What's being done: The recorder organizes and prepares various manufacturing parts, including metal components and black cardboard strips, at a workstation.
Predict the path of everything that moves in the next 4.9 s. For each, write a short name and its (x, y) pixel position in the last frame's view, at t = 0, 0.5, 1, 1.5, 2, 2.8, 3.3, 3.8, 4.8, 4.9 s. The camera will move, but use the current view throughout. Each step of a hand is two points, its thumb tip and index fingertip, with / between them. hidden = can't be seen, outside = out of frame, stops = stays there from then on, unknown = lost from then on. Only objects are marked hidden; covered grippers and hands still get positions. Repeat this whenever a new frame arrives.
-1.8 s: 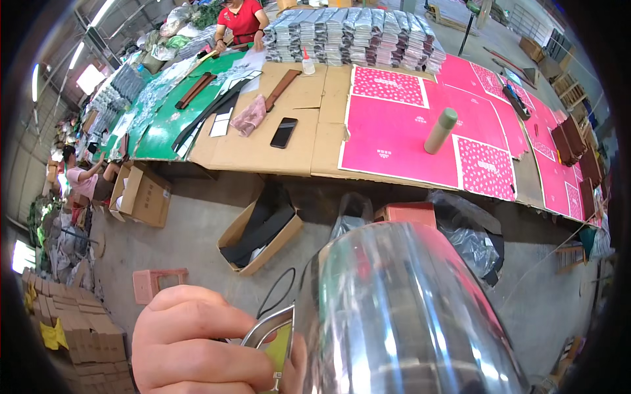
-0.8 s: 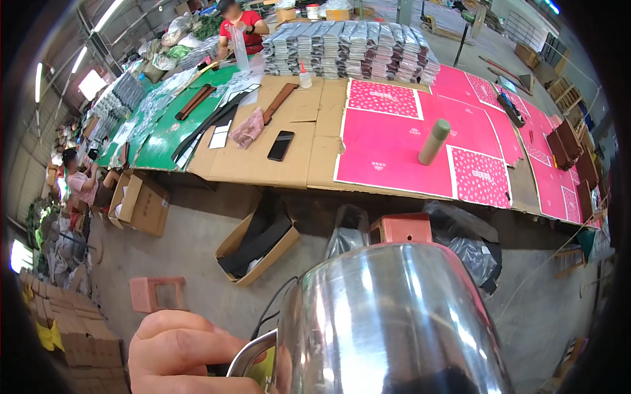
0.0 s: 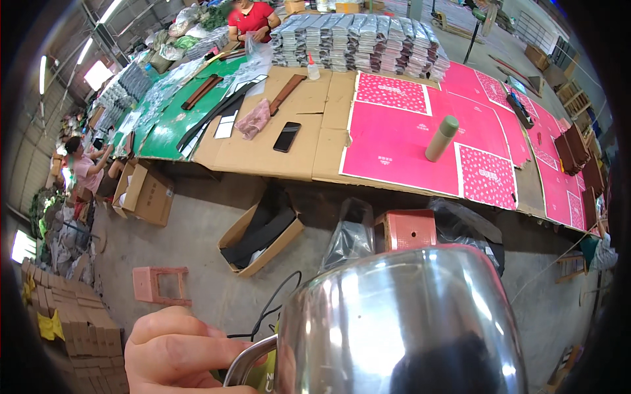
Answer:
stainless steel mug: (396, 325) (389, 323) (375, 322) (360, 321) (361, 321) (346, 241) (342, 229) (407, 232) (417, 239) (416, 240)
round steel mug lid: hidden hidden hidden hidden hidden (427, 218) (422, 234) (419, 222) (420, 237) (419, 237)
right hand: (435, 281)/(437, 282) (436, 283)/(439, 283) (439, 284)/(442, 284) (440, 279)/(442, 279) (441, 278)/(444, 279) (440, 224)/(436, 211) (432, 241)/(426, 236) (425, 232)/(426, 220) (418, 250)/(419, 227) (417, 249)/(417, 226)

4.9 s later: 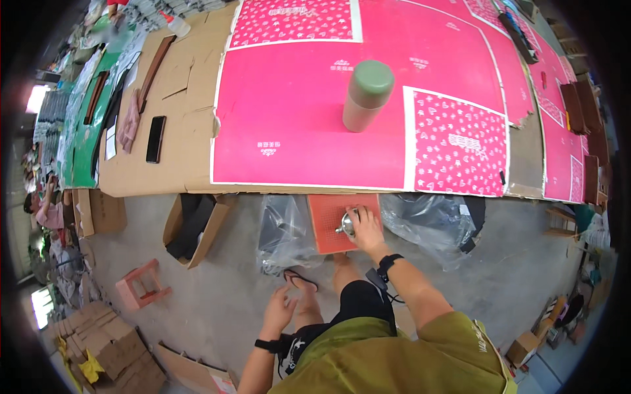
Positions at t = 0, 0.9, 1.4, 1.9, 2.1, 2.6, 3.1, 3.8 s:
pale green thermos bottle: (361, 109) (359, 105) (332, 144) (270, 298) (270, 304) (283, 322) (291, 316) (283, 305)
green thermos cap with loop: (372, 83) (364, 78) (386, 100) (276, 292) (263, 312) (268, 372) (295, 356) (348, 117)
left hand: (297, 299)/(288, 287) (277, 306)/(268, 297) (278, 305)/(269, 297) (309, 296)/(257, 266) (303, 300)/(257, 280) (307, 318)/(273, 289) (310, 313)/(288, 285) (300, 310)/(274, 282)
right hand: (351, 236)/(349, 208) (341, 116)/(378, 86) (344, 149)/(358, 118) (285, 310)/(271, 259) (282, 333)/(268, 258) (306, 349)/(255, 322) (332, 331)/(287, 329) (345, 129)/(360, 77)

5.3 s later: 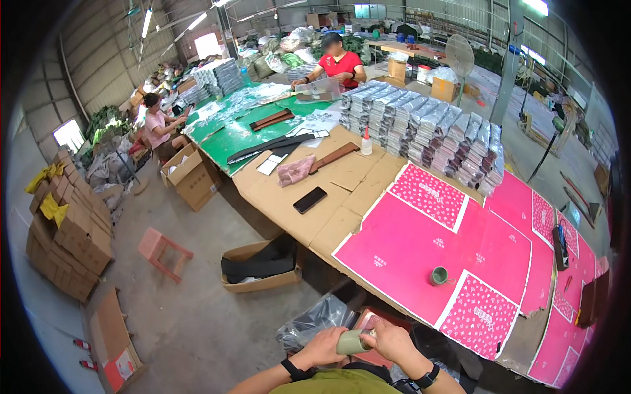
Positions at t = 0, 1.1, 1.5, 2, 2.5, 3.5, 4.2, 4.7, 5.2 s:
pale green thermos bottle: (351, 342) (350, 341) (352, 340) (348, 338) (344, 335) (343, 338) (337, 339) (325, 340) (325, 340)
white thermos stopper: (369, 339) (374, 334) (374, 332) (369, 331) (383, 317) (402, 304) (389, 276) (370, 264) (368, 263)
left hand: (346, 354)/(346, 329) (348, 360)/(349, 329) (348, 357)/(349, 324) (346, 354)/(341, 323) (345, 352)/(337, 322) (341, 356)/(334, 326) (337, 356)/(326, 327) (327, 357)/(314, 329) (327, 358)/(314, 330)
right hand: (362, 338)/(379, 331) (375, 345)/(380, 317) (377, 347)/(383, 310) (367, 346)/(370, 317) (388, 324)/(384, 302) (422, 301)/(401, 292) (385, 290)/(404, 245) (367, 278)/(382, 232) (364, 275)/(376, 232)

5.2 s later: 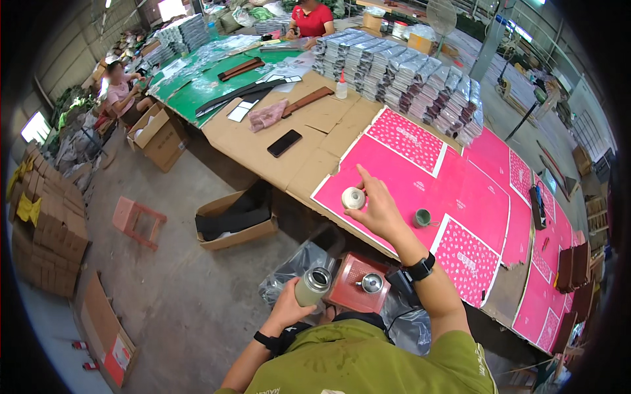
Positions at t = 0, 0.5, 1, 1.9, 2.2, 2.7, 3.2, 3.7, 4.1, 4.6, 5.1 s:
round steel mug lid: (372, 283) (372, 283) (372, 283) (372, 283) (372, 283) (372, 283) (372, 283) (372, 283) (372, 283) (372, 280) (385, 297)
pale green thermos bottle: (312, 288) (321, 285) (323, 288) (329, 299) (319, 308) (286, 319) (273, 319) (288, 315) (322, 302) (340, 294) (346, 297)
white thermos stopper: (353, 199) (366, 198) (380, 197) (393, 198) (389, 200) (383, 205) (375, 210) (380, 314) (373, 296) hidden hidden
left hand: (316, 307)/(299, 278) (322, 304)/(309, 275) (322, 305)/(311, 277) (320, 314)/(316, 288) (312, 324)/(306, 299) (283, 334)/(277, 311) (265, 332)/(263, 308) (282, 329)/(280, 305) (316, 314)/(316, 292) (333, 305)/(333, 283) (335, 305)/(336, 287)
right hand: (349, 212)/(361, 165) (360, 210)/(378, 166) (373, 208)/(392, 168) (388, 201)/(397, 180) (401, 196)/(406, 176) (394, 175)/(399, 165) (369, 215)/(376, 198) (387, 304)/(379, 303) (369, 295)/(377, 297) (365, 293)/(373, 291) (380, 310)/(387, 308)

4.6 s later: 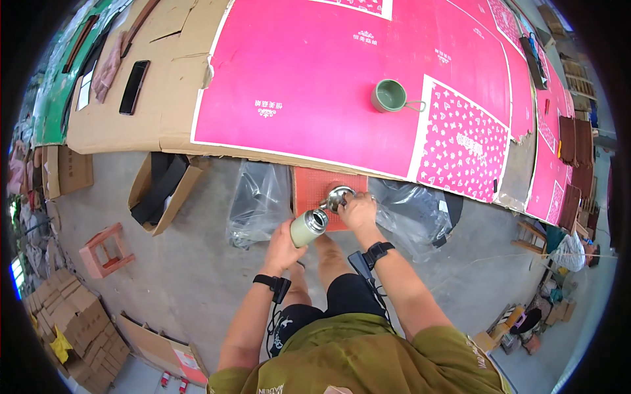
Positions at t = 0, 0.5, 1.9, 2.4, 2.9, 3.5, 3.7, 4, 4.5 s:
round steel mug lid: (341, 197) (367, 215) (359, 213) (359, 213) (350, 206) (339, 197) (340, 198) (339, 198) hidden
pale green thermos bottle: (308, 228) (318, 222) (322, 223) (322, 234) (315, 235) (285, 241) (285, 241) (291, 245) (305, 268)
left hand: (305, 246)/(292, 218) (308, 240)/(300, 214) (320, 244)/(303, 226) (329, 243)/(310, 233) (325, 245)/(319, 231) (295, 258)/(276, 241) (296, 259)/(276, 241) (300, 265)/(278, 240) (313, 292)/(292, 250)
right hand: (340, 207)/(349, 200) (367, 222)/(374, 216) (359, 220)/(368, 215) (359, 219)/(366, 214) (352, 213)/(359, 207) (338, 206)/(346, 200) (339, 204)/(348, 198) (336, 200)/(344, 199) (315, 274)/(320, 253)

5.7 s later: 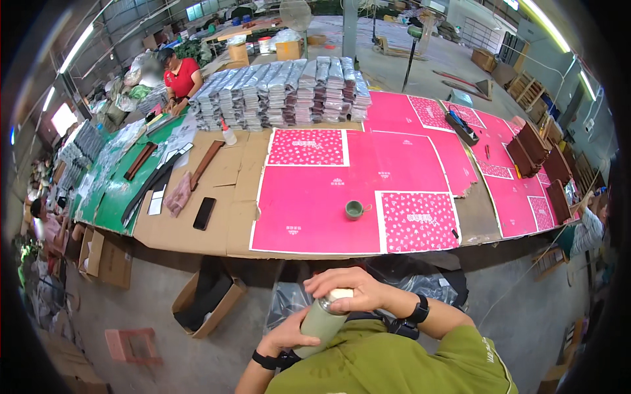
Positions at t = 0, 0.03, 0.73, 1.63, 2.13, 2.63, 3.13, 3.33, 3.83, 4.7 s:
pale green thermos bottle: (320, 325) (321, 326) (327, 295) (314, 291) (303, 268) (312, 247) (326, 230) hidden hidden hidden
green thermos cap with loop: (354, 209) (354, 209) (354, 209) (354, 209) (354, 209) (358, 207) (339, 193) (329, 200) (329, 200) (324, 203)
white thermos stopper: (340, 295) (341, 297) (341, 268) (319, 266) (309, 257) (313, 243) hidden hidden hidden hidden
left hand: (321, 340)/(322, 306) (321, 343)/(325, 308) (338, 313)/(314, 283) (323, 308)/(303, 287) (309, 286)/(293, 262) (322, 256)/(307, 236) (341, 231)/(328, 215) (332, 231)/(324, 219) (335, 229)/(332, 223) (354, 238)/(352, 230)
right hand: (331, 303)/(319, 295) (332, 307)/(319, 301) (331, 273)/(324, 267) (308, 263)/(307, 257) (352, 238)/(373, 224) (353, 221)/(364, 205) (343, 215)/(337, 190) (330, 219)/(324, 198) (316, 216)/(329, 187) (319, 220)/(319, 195)

